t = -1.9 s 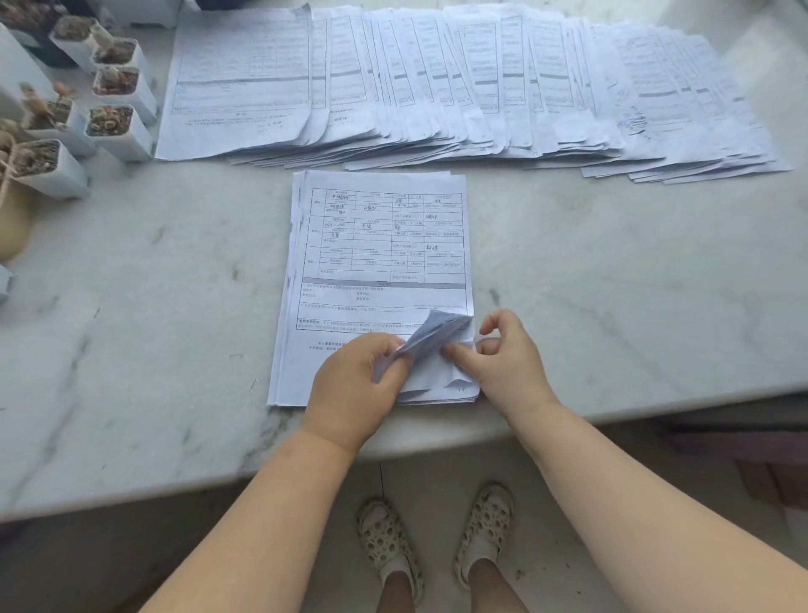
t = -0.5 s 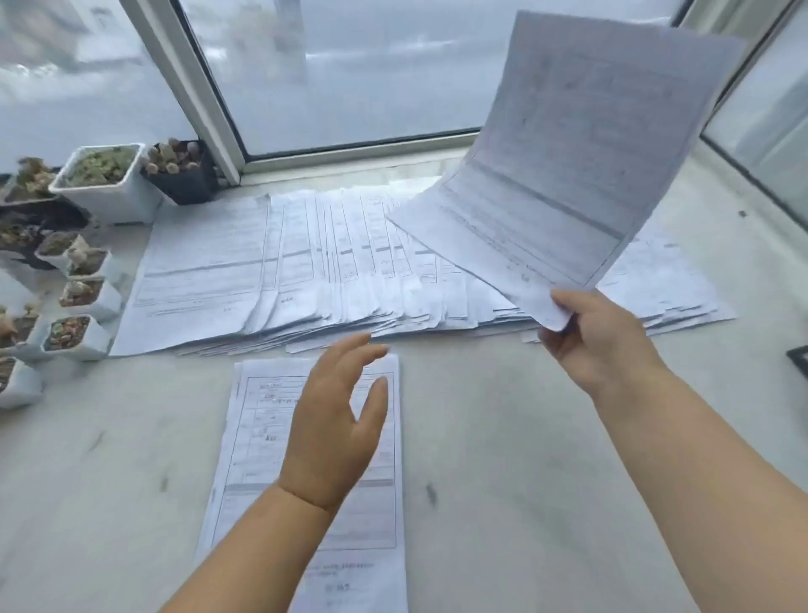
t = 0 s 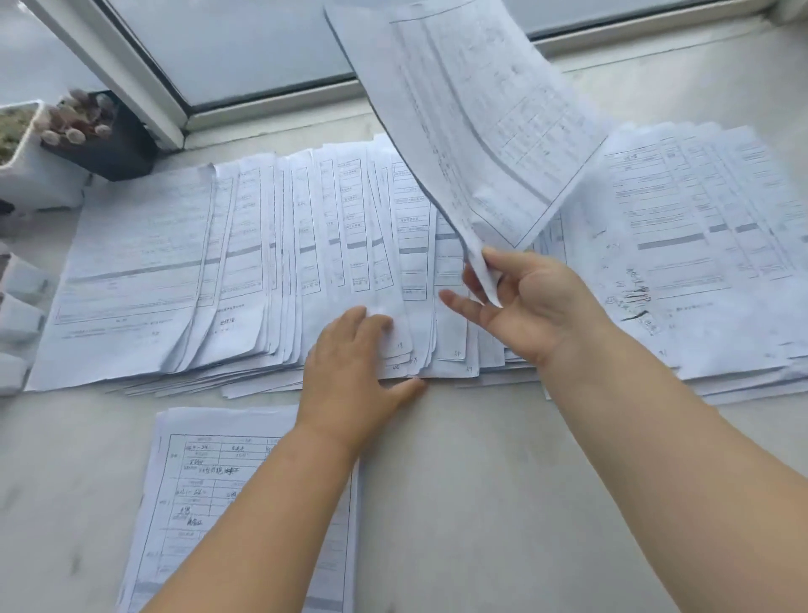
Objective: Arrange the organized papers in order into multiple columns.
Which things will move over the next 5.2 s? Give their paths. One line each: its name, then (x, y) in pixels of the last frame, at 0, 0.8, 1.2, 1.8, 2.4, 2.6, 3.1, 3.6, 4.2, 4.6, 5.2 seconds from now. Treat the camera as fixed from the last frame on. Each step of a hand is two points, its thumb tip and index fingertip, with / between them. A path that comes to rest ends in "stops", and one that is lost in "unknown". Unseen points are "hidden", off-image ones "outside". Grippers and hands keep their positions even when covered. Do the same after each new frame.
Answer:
white printed paper form: (473, 133) (462, 153) (383, 158) (389, 139) (340, 243) (383, 238) (383, 246) (389, 243) stops
left hand: (425, 376)/(392, 314) (396, 356)/(389, 318) (354, 331)/(354, 316) (276, 339)/(285, 286) (242, 320)/(231, 272) (342, 372)/(354, 316) (381, 360)/(372, 322) (323, 310)/(305, 273) (362, 338)/(356, 321) (358, 340)/(351, 334) (343, 323)/(340, 340)
right hand: (473, 257)/(463, 248) (460, 266)/(461, 258) (404, 268)/(396, 257) (407, 268)/(397, 242) (414, 309)/(399, 293) (412, 303)/(417, 272) (408, 359)/(399, 310) (428, 331)/(423, 301) (402, 300)/(422, 290) (412, 293)/(411, 308) (411, 285)/(427, 315)

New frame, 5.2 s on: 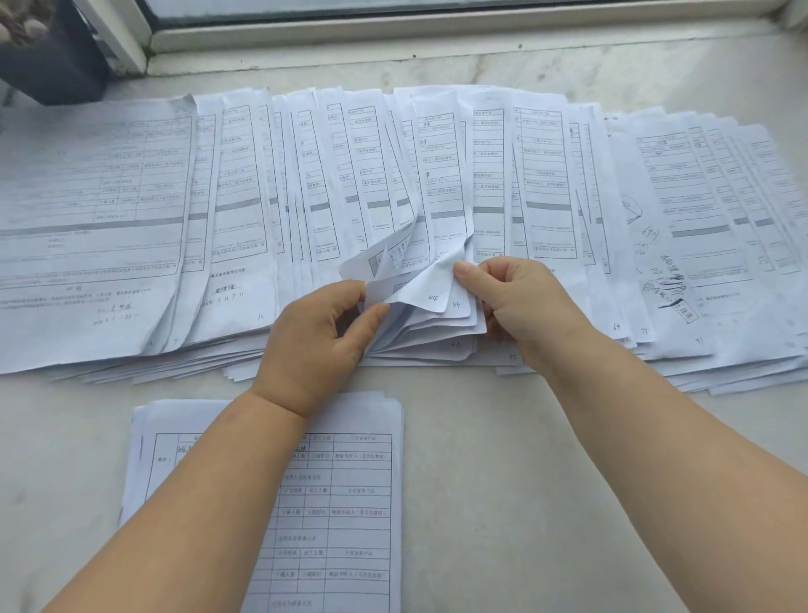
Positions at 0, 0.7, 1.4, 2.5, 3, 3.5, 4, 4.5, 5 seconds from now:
white printed paper form: (316, 543) (316, 543) (316, 543) (281, 528) (281, 542) (283, 541) (298, 529) outside outside
left hand: (386, 302)/(370, 321) (398, 362)/(420, 354) outside outside outside outside outside outside/(532, 528) (686, 341)/(666, 292)
right hand: (453, 261)/(476, 295) (518, 339)/(476, 324) outside outside outside outside outside outside outside

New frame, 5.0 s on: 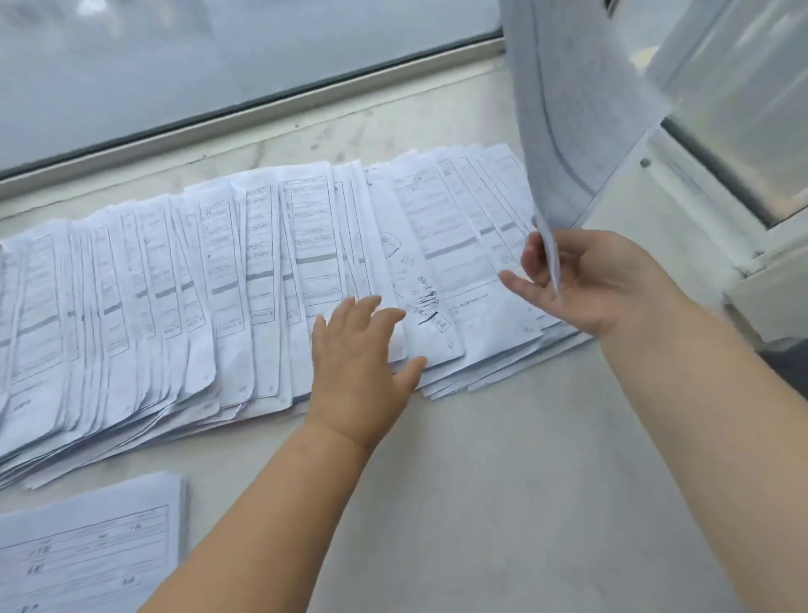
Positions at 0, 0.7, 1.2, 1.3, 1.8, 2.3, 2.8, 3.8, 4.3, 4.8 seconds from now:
white printed paper form: (578, 114) (479, 173) (401, 181) (399, 187) (448, 175) (439, 169) (443, 150) (533, 106) (388, 262) (405, 270)
left hand: (421, 352)/(405, 313) (399, 347)/(395, 358) (378, 324)/(390, 364) (383, 321)/(391, 363) (409, 331)/(410, 310) (411, 326)/(394, 361) (388, 316)/(388, 359) (355, 353)/(353, 303) (334, 334)/(325, 280) (347, 433)/(367, 406)
right hand: (529, 239)/(529, 234) (466, 269)/(463, 260) (458, 281)/(447, 263) (457, 281)/(446, 265) (457, 266)/(448, 254) (449, 257)/(440, 247) (461, 252)/(444, 247) (597, 207)/(588, 190) (456, 286)/(448, 293) (437, 417)/(439, 433)

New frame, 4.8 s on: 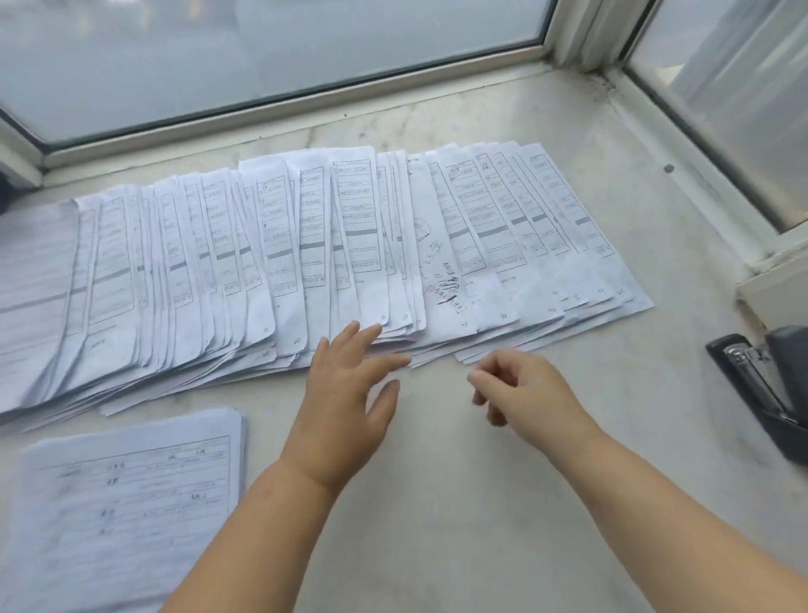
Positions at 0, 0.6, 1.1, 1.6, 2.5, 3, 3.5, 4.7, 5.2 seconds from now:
stapled white paper form: (120, 537) (120, 537) (120, 537) (167, 546) (155, 560) (147, 568) (150, 535) (354, 168) (326, 174)
left hand: (397, 379)/(413, 359) outside outside outside outside outside outside (334, 367)/(299, 328) (298, 356)/(270, 314)
right hand: (474, 374)/(476, 387) outside outside outside outside outside outside (339, 258)/(332, 245) (328, 273)/(320, 263)

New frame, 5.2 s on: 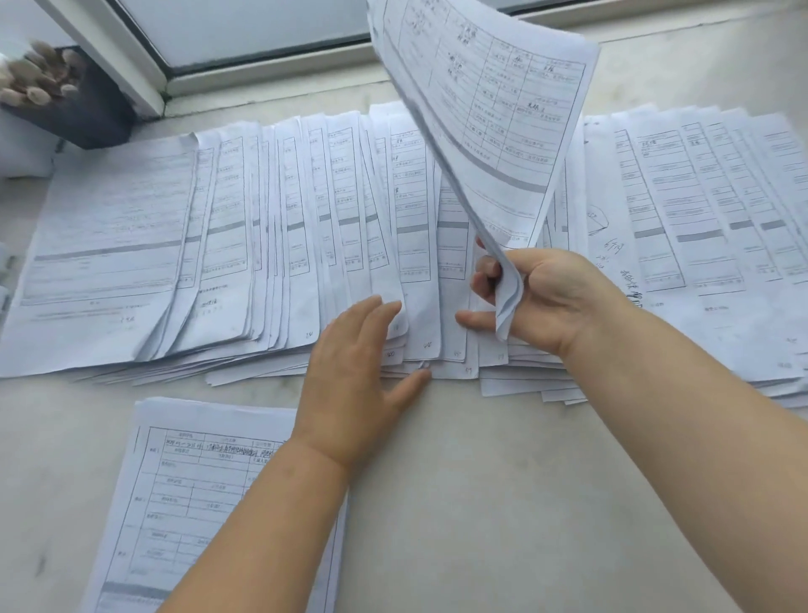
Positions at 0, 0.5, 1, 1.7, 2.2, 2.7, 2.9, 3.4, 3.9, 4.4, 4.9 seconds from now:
stapled white paper form: (492, 133) (453, 134) (484, 126) (425, 158) (387, 226) hidden hidden hidden hidden hidden hidden
white printed paper form: (177, 518) (177, 518) (177, 518) (177, 518) (177, 518) (177, 518) (177, 518) (177, 518) (234, 553) (239, 554) (241, 558)
left hand: (427, 363)/(396, 303) (408, 353)/(400, 313) (387, 353)/(389, 315) (177, 298)/(176, 266) (332, 357)/(348, 323) outside outside outside outside outside outside
right hand: (479, 266)/(475, 253) (453, 257)/(440, 251) (456, 245)/(443, 238) (496, 238)/(480, 225) (467, 306)/(457, 307) outside outside outside outside outside outside

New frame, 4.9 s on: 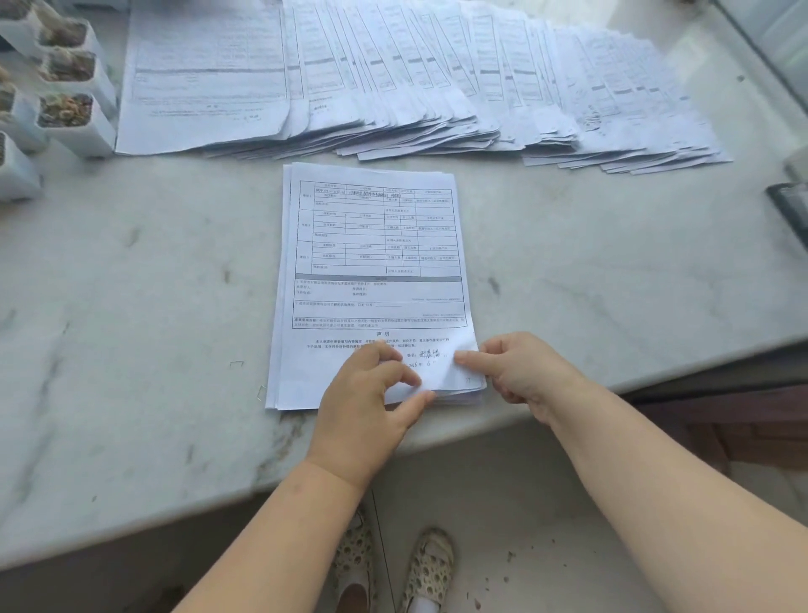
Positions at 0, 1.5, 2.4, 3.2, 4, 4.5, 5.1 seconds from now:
white printed paper form: (376, 281) outside outside (439, 2) (537, 6) (437, 45) (426, 87)
left hand: (434, 396)/(418, 389) (378, 108)/(368, 100) (406, 129)/(399, 115) (409, 120)/(395, 110) (385, 124)/(395, 115) (306, 66)/(322, 80) (395, 120)/(396, 115)
right hand: (451, 356)/(476, 368) (535, 57)/(527, 33) (486, 62)/(473, 48) (447, 61)/(436, 45) (535, 49)/(534, 38) (484, 71)/(477, 56) (454, 88)/(455, 70)

